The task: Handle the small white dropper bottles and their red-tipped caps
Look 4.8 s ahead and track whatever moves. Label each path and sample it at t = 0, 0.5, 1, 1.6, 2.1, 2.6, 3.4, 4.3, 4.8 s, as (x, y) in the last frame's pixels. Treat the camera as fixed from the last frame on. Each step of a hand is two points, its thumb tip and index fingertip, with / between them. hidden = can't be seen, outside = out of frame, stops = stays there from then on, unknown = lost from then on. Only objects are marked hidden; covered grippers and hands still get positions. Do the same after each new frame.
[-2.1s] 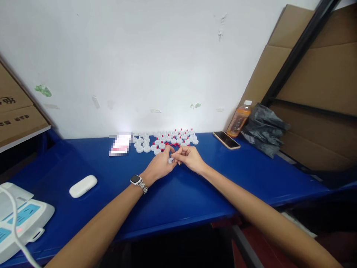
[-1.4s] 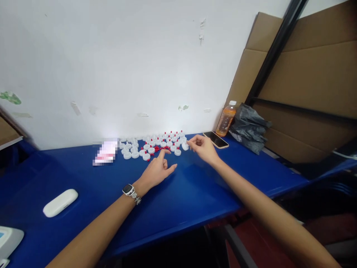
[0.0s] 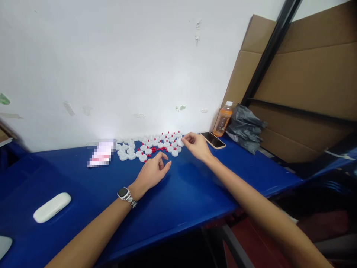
white dropper nozzle: hidden (168, 168) (178, 172) (166, 159) (159, 159) (156, 158) (158, 160) (161, 165) (160, 168)
left hand: (171, 163)/(168, 161) (161, 162)/(160, 166) (180, 175)/(177, 167) (163, 160)/(165, 159) (165, 161)/(161, 165) (162, 160)/(157, 162) (164, 161)/(158, 163) (167, 167)/(161, 168) (166, 169)/(161, 171)
right hand: (182, 141)/(182, 143) (161, 155)/(162, 160) (175, 151)/(176, 159) (168, 155)/(169, 158) (164, 153)/(165, 155) (165, 152)/(168, 149) (166, 152)/(169, 152) (163, 162)/(164, 163) (159, 166)/(164, 167)

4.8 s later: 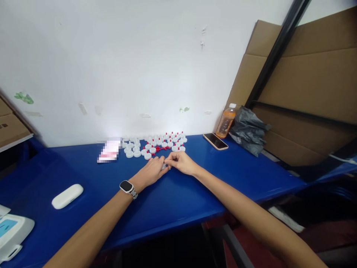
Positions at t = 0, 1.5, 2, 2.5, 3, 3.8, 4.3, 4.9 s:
white dropper nozzle: (163, 165) (185, 144) hidden hidden hidden hidden hidden hidden
white dropper nozzle: hidden hidden hidden hidden hidden hidden (181, 133) (162, 155)
left hand: (170, 166)/(165, 168) (175, 161)/(172, 164) (174, 161)/(172, 164) (175, 161)/(172, 164) (175, 161)/(172, 164) (182, 136)/(181, 136) (183, 131)/(181, 132) (165, 157)/(167, 157)
right hand: (163, 163)/(167, 164) (186, 142)/(185, 143) (183, 145)/(182, 146) (180, 147)/(181, 147) (178, 146)/(181, 147) (191, 135)/(191, 139) (188, 136)/(188, 138) (166, 152)/(169, 153)

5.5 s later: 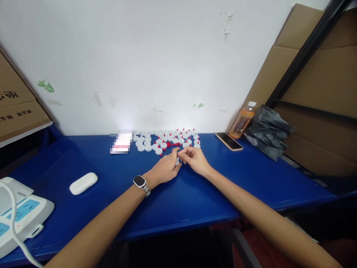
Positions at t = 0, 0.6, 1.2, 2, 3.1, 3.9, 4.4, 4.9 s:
white dropper nozzle: (178, 161) (179, 159) (183, 152) (200, 145) hidden hidden hidden hidden
white dropper nozzle: hidden hidden hidden hidden (183, 148) (170, 160) stops
left hand: (181, 163)/(181, 151) (184, 163)/(182, 144) (180, 163)/(182, 153) (191, 157)/(190, 152) (186, 155)/(185, 145) (176, 162)/(170, 165) (176, 161)/(171, 164) (173, 164)/(172, 163)
right hand: (178, 154)/(180, 157) (179, 154)/(179, 158) (186, 149)/(184, 146) (203, 141)/(202, 142) (187, 146)/(185, 146) (177, 146)/(179, 146) (175, 146)/(176, 146) (172, 155)/(173, 157)

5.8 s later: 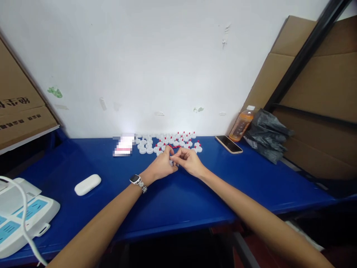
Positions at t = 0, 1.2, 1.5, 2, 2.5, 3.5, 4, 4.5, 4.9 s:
white dropper nozzle: (171, 162) (198, 147) hidden hidden hidden hidden hidden hidden hidden
left hand: (176, 166)/(175, 156) (182, 167)/(178, 167) (182, 167)/(178, 167) (181, 167)/(178, 167) (182, 167)/(178, 168) (162, 170)/(157, 174) (160, 162)/(161, 160) (166, 153)/(168, 153) (157, 161)/(157, 163)
right hand: (170, 158)/(176, 160) (195, 141)/(194, 142) (193, 141)/(192, 141) (182, 153)/(195, 132) (185, 144)/(190, 131) (181, 153)/(181, 145) (183, 155)/(184, 149) (176, 152)/(176, 152) (179, 148)/(180, 152)

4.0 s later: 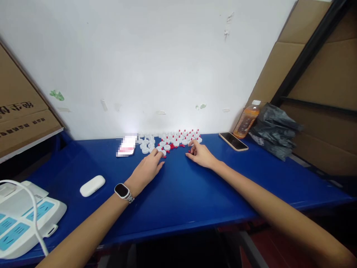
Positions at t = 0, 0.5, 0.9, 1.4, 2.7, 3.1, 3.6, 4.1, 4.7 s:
white dropper nozzle: hidden hidden hidden (151, 152) (161, 163) (160, 163) (165, 155) (165, 162) (164, 163)
left hand: (163, 161)/(164, 159) (169, 153)/(170, 152) (160, 161)/(160, 162) (153, 164)/(151, 166) (165, 165)/(165, 167) (166, 166)/(164, 167) (169, 160)/(166, 162) (169, 165)/(167, 166) (169, 165)/(166, 166)
right hand: (186, 154)/(187, 148) (179, 151)/(179, 151) (182, 147)/(182, 151) (169, 147)/(169, 149) (175, 150)/(173, 150) (173, 154)/(173, 154) (171, 148)/(173, 150) (166, 156)/(168, 159) (164, 158)/(168, 161)

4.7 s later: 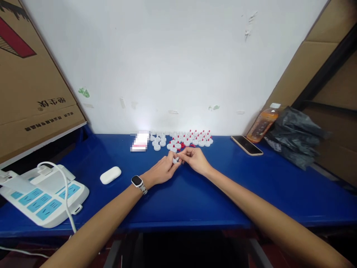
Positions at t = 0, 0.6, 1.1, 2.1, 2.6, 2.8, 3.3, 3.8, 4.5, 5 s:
white dropper nozzle: (176, 160) (175, 159) (179, 157) (185, 154) (194, 148) (194, 148) (194, 148) (194, 148) hidden hidden
left hand: (180, 162)/(177, 163) (180, 162)/(177, 159) (184, 161)/(180, 156) (179, 161)/(176, 157) (176, 157)/(172, 161) (176, 157)/(172, 161) (169, 151)/(167, 154) (171, 155)/(166, 159) (177, 156)/(176, 160) (176, 159)/(173, 161)
right hand: (176, 155)/(179, 159) (177, 155)/(179, 159) (180, 152)/(182, 154) (186, 153)/(185, 154) (196, 146)/(195, 144) (196, 146)/(195, 144) (180, 132)/(179, 133) (171, 131)/(170, 129) (178, 148)/(178, 152) (179, 150)/(180, 151)

